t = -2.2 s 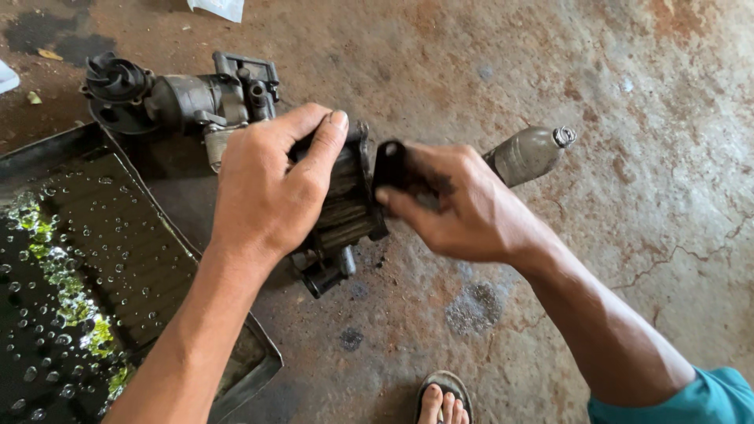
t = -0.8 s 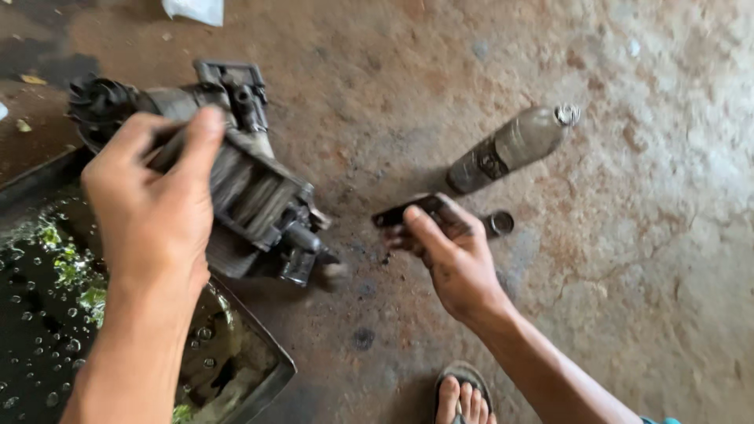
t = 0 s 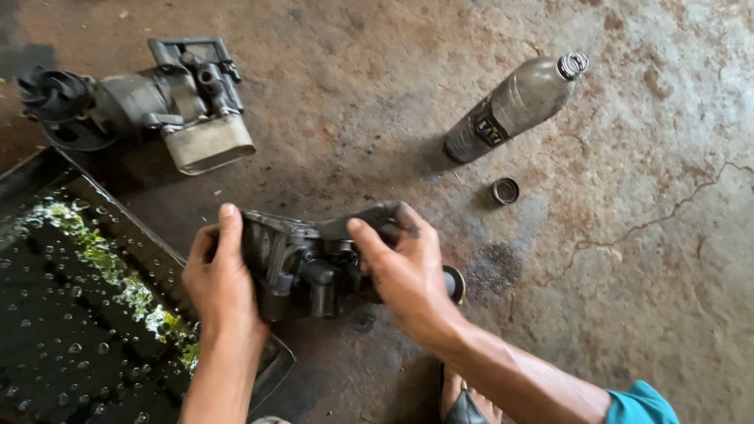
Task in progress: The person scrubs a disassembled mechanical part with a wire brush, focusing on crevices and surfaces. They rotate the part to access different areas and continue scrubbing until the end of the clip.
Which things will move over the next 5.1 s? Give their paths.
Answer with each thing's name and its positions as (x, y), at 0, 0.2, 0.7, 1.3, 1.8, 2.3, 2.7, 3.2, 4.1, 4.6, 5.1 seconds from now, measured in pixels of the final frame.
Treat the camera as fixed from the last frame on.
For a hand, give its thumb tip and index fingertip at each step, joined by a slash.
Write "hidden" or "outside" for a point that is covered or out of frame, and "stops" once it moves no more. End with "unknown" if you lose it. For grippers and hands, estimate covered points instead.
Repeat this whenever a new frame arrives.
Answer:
metal oil filter housing with filler tube: (318, 265) (315, 268) (311, 277) (308, 281) (307, 286) (307, 289) (290, 252) (329, 269) (328, 267) (318, 265) (298, 274)
flat dark metal scraper: (359, 221) (364, 230) (349, 224) (346, 235) (343, 247) (342, 235) (316, 229) (278, 183) (239, 198) (221, 205) (341, 243)
left hand: (226, 213)/(240, 229) (213, 224)/(232, 246) (209, 236)/(231, 250) (211, 243)/(228, 258) (206, 249)/(227, 263) (205, 252)/(232, 260) (223, 205)/(217, 206) (229, 221)/(241, 217) (233, 210)/(248, 220) (236, 221)/(246, 215) (233, 244)/(229, 212)
right hand: (355, 226)/(360, 224) (355, 226)/(357, 226) (339, 225)/(343, 226) (341, 234)/(346, 240) (340, 240)/(349, 250) (338, 238)/(326, 246) (317, 239)/(304, 219) (290, 212)/(279, 201) (259, 191)/(239, 205) (262, 193)/(267, 187) (341, 248)/(342, 239)

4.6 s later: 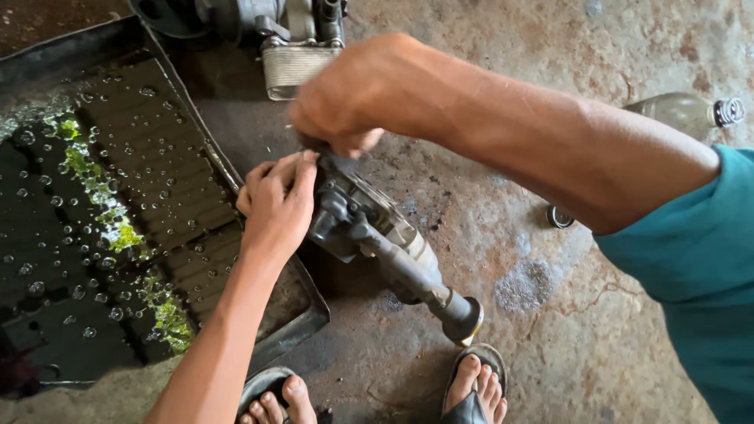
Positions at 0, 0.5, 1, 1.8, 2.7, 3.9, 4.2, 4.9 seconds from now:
metal oil filter housing with filler tube: (377, 236) (374, 241) (382, 238) (368, 232) (381, 241) (396, 253) (396, 245) (390, 272)
flat dark metal scraper: (316, 144) (413, 221) (416, 216) (391, 217) (401, 164) (413, 180) (446, 174) (529, 158)
black looped rubber gasket: hidden hidden hidden hidden hidden (386, 167) (478, 132) hidden
left hand: (312, 165)/(313, 161) (317, 189)/(320, 154) (336, 183)/(348, 162) (313, 174)/(329, 167) (349, 152)/(342, 145) (377, 184)/(362, 161) (367, 188)/(364, 163) (368, 216)/(386, 187)
right hand: (364, 145)/(369, 141) (415, 226)/(412, 217) (413, 223)/(410, 210) (389, 230)/(391, 196) (402, 184)/(386, 178) (401, 160)/(401, 175) (525, 119)/(510, 127) (520, 186)/(509, 168)

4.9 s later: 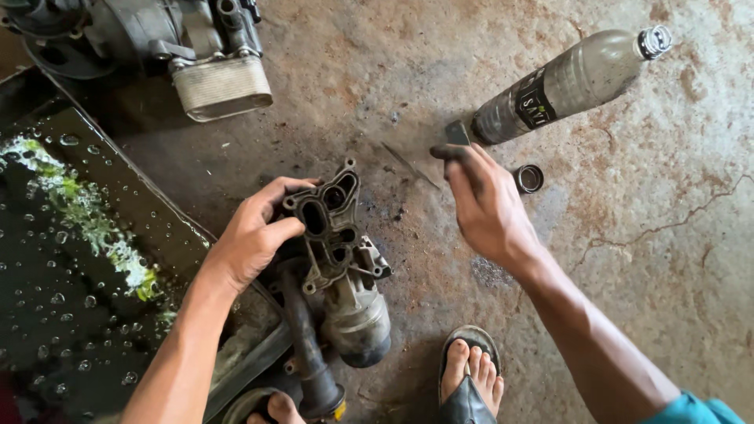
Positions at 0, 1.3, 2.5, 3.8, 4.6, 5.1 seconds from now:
metal oil filter housing with filler tube: (338, 277) (341, 284) (349, 275) (351, 282) (351, 277) (354, 276)
flat dark metal scraper: (457, 135) (317, 180) (362, 186) (331, 180) (349, 192) (363, 187)
left hand: (303, 225)/(320, 191) (338, 277)/(299, 187) (345, 272)/(325, 177) (349, 268)/(322, 176) stops
right hand: (452, 166)/(440, 150) (310, 204)/(304, 196) (356, 196)/(347, 179) (346, 187)/(347, 183) (349, 197)/(346, 193) (359, 204)/(355, 190)

